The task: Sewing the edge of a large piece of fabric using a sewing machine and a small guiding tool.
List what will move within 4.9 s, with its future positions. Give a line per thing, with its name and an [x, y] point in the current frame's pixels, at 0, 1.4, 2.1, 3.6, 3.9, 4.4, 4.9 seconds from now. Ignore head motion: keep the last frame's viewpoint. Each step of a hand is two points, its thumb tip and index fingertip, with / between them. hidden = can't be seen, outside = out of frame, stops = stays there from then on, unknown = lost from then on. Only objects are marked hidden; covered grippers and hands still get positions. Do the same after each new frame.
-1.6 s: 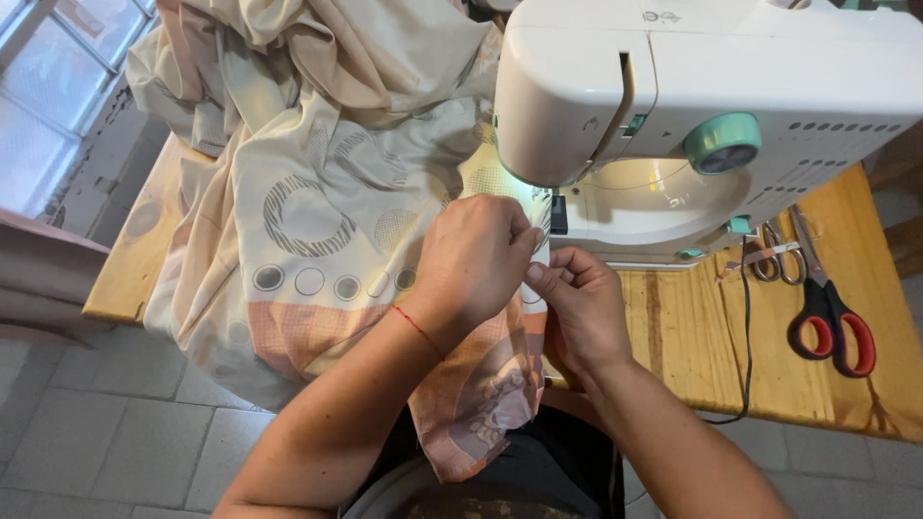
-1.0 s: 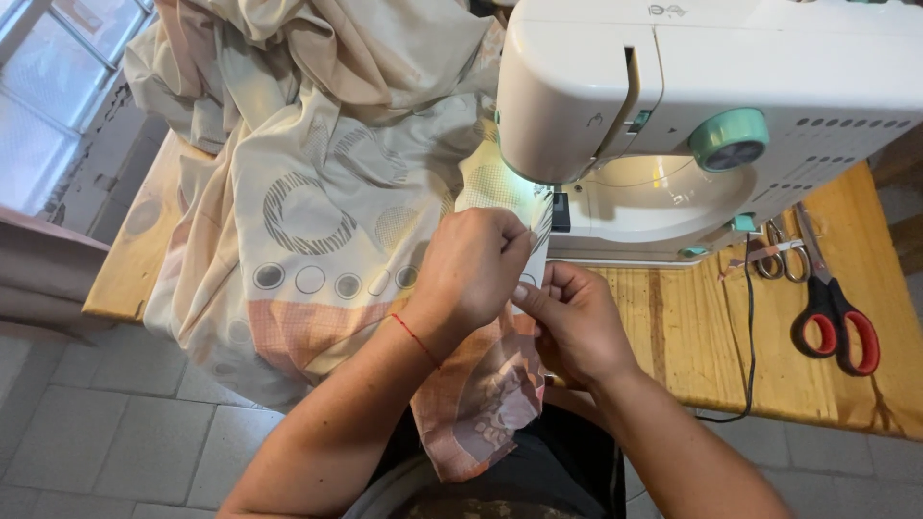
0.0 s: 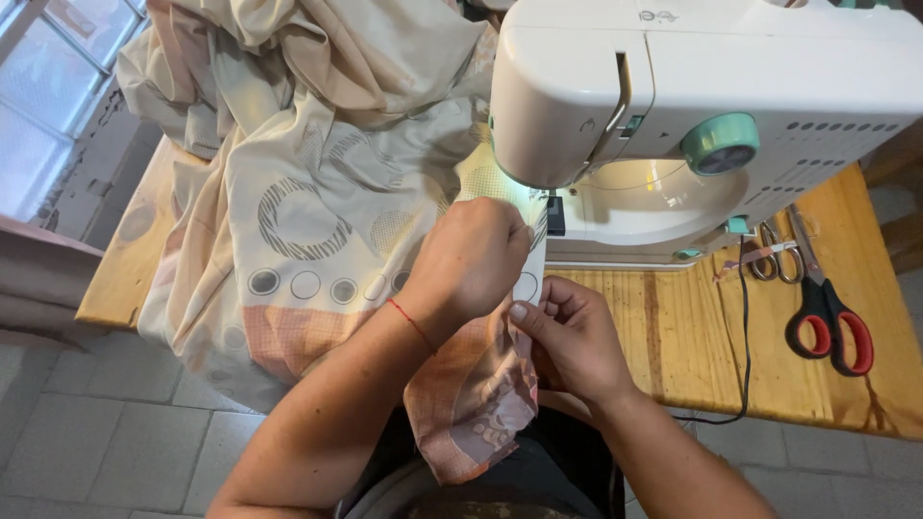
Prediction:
left hand: [512, 236]/[514, 261] [527, 261]/[519, 271] [515, 259]/[518, 275] [516, 255]/[515, 274] [516, 251]/[515, 271] [516, 247]/[515, 265] [521, 254]/[518, 273]
right hand: [493, 309]/[508, 324] [496, 322]/[520, 333] [531, 292]/[526, 313] [537, 244]/[531, 236] [530, 250]/[534, 241] [540, 252]/[544, 249] [541, 252]/[544, 250]

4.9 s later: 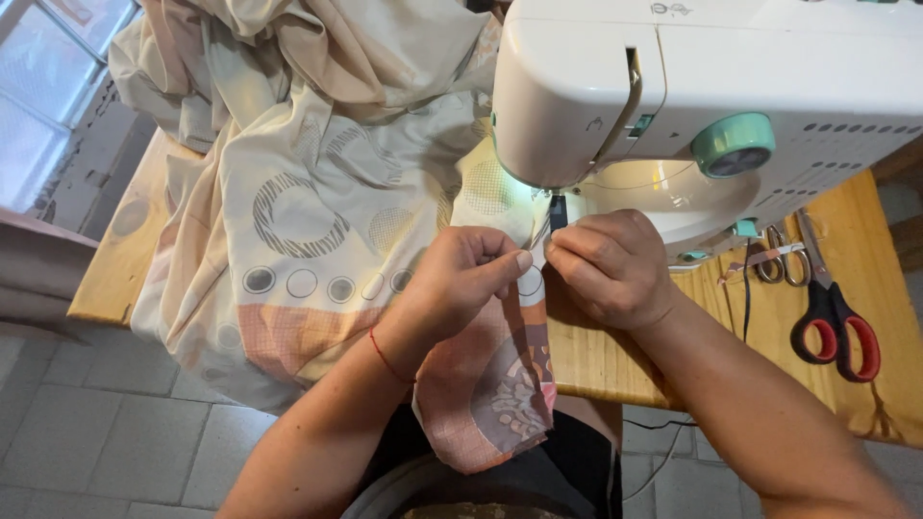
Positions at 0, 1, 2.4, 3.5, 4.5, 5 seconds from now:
large cream and pink patterned fabric: [348, 200] [346, 200] [353, 196] [357, 185] [356, 181] [352, 179]
left hand: [527, 252]/[523, 271] [525, 267]/[525, 280] [515, 273]/[536, 217] [513, 275]/[546, 203] [507, 276]/[549, 200] [503, 280]/[534, 198]
right hand: [548, 250]/[551, 249] [536, 260]/[526, 250] [545, 257]/[538, 256] [546, 248]/[541, 243] [562, 240]/[541, 233] [554, 250]/[541, 229]

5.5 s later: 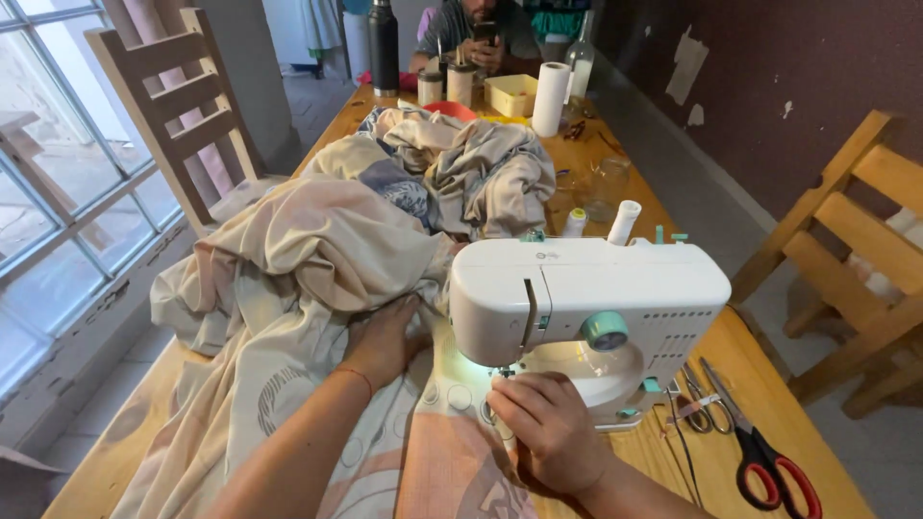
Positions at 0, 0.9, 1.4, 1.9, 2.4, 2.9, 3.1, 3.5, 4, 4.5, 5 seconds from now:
large cream and pink patterned fabric: [346, 310] [346, 258] [345, 258] [343, 257] [342, 255] [342, 255] [343, 253] [344, 254] [344, 258] [346, 250] [345, 245]
left hand: [431, 334]/[418, 296] [583, 446]/[520, 395] [517, 438]/[518, 443] [432, 374]/[445, 358] [436, 370]/[454, 353] [450, 353]/[438, 326] [452, 349]/[443, 328] [492, 384]/[499, 383] [494, 382]/[499, 381] [527, 407]/[529, 389] [539, 298]/[539, 301]
right hand: [515, 422]/[491, 396] [511, 304]/[518, 279] [526, 304]/[521, 276] [514, 298]/[521, 273] [518, 291]/[520, 273] [512, 295]/[515, 267] [511, 296]/[515, 266] [530, 290]/[528, 260] [546, 297]/[547, 291] [526, 345]/[541, 381] [530, 368]/[530, 375]

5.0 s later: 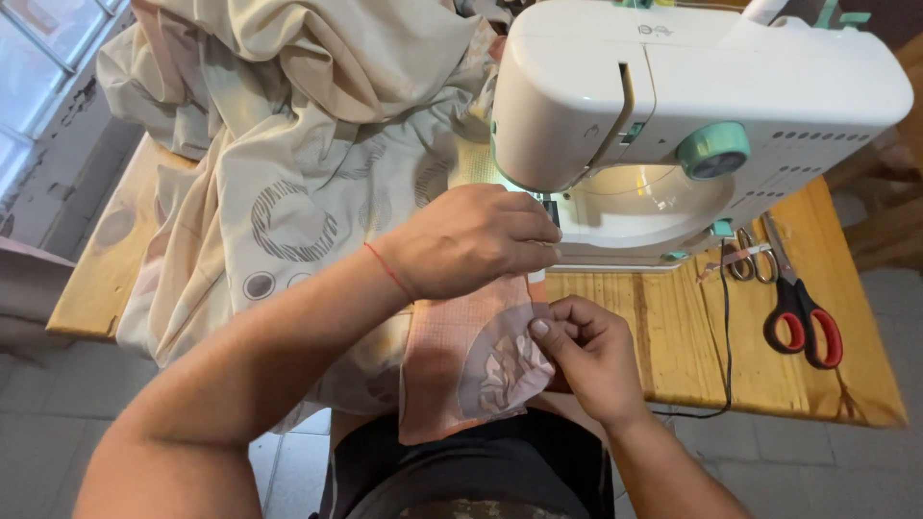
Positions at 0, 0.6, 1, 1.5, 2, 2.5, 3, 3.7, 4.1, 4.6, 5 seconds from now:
large cream and pink patterned fabric: [343, 202] [346, 197] [344, 198] [343, 195] [344, 191] [349, 200] [349, 192] [349, 186] stops
left hand: [551, 250]/[549, 255] [552, 261]/[530, 262] [536, 268]/[553, 261] [526, 268]/[521, 259] [523, 261]/[515, 266] [533, 262]/[530, 264] [532, 272]/[528, 267] [525, 223]/[537, 218] [533, 213]/[543, 214] [530, 209]/[533, 214] [538, 214]/[544, 214]
right hand: [536, 325]/[536, 333] [542, 330]/[562, 306] [540, 339]/[550, 335] [481, 385]/[497, 368] [549, 315]/[550, 294] [482, 472]/[503, 472] [545, 234]/[545, 219] [546, 234]/[548, 240] [553, 227]/[551, 239] [556, 223]/[553, 237] [555, 234]/[554, 240]

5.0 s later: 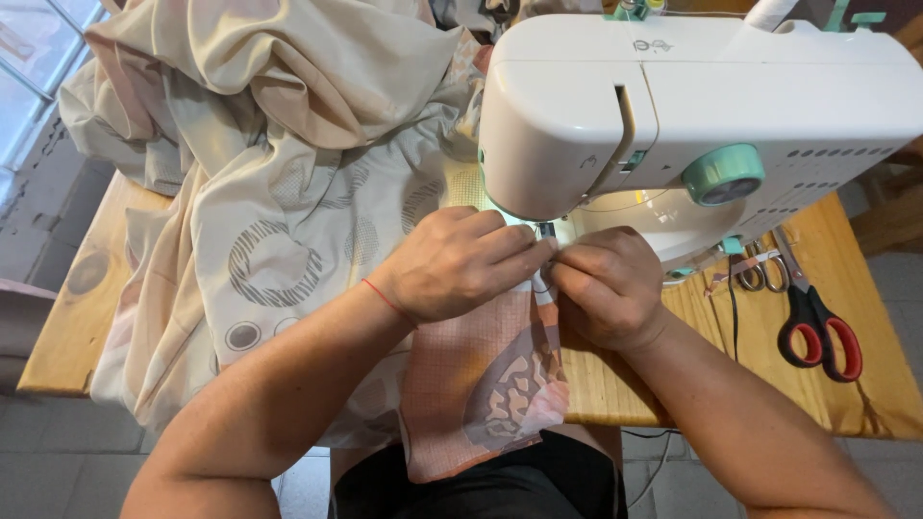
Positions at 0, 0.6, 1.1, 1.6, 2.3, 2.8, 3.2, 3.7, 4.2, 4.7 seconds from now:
left hand: [534, 250]/[541, 249] [538, 276]/[536, 273] [538, 280]/[541, 273] [525, 246]/[539, 242] [516, 245]/[523, 249] [527, 248]/[552, 240] [525, 247]/[538, 246] [528, 253]/[528, 250] [531, 250]/[530, 247] [533, 240]/[552, 239]
right hand: [554, 267]/[552, 273] [535, 306]/[544, 299] [533, 280]/[544, 279] [541, 291]/[550, 286] [549, 286]/[547, 283] [554, 287]/[545, 275] [549, 290]/[550, 278] [550, 291]/[539, 291] [555, 262]/[551, 264] [558, 249]/[555, 261]

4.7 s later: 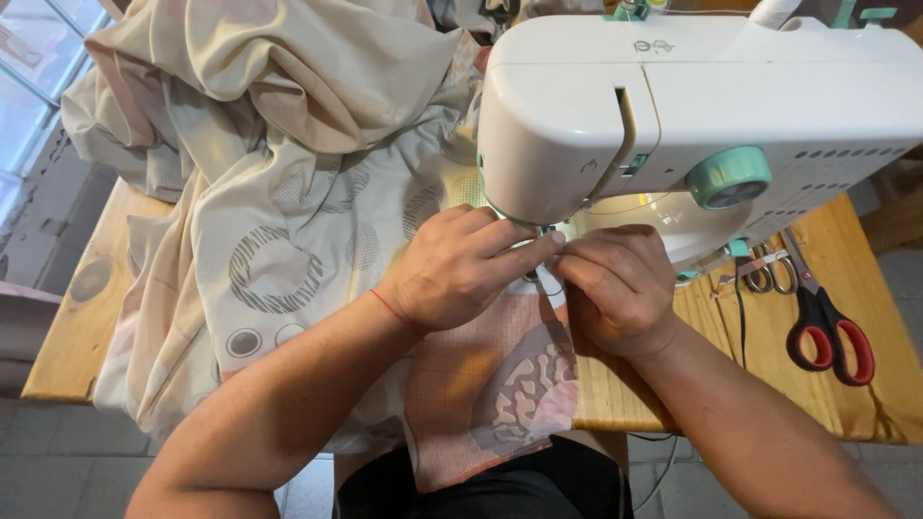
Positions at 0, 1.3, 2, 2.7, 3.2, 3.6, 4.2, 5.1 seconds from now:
left hand: [532, 246]/[552, 245] [534, 279]/[518, 264] [533, 284]/[520, 257] [535, 279]/[520, 253] [532, 283]/[520, 248] [536, 274]/[548, 260] [536, 270]/[540, 265] [530, 268]/[537, 263]
right hand: [558, 255]/[555, 268] [541, 279]/[542, 283] [546, 277]/[544, 281] [544, 275]/[539, 275] [543, 275]/[537, 274] [547, 271]/[546, 272] [551, 273]/[550, 273] [527, 406]/[560, 402]

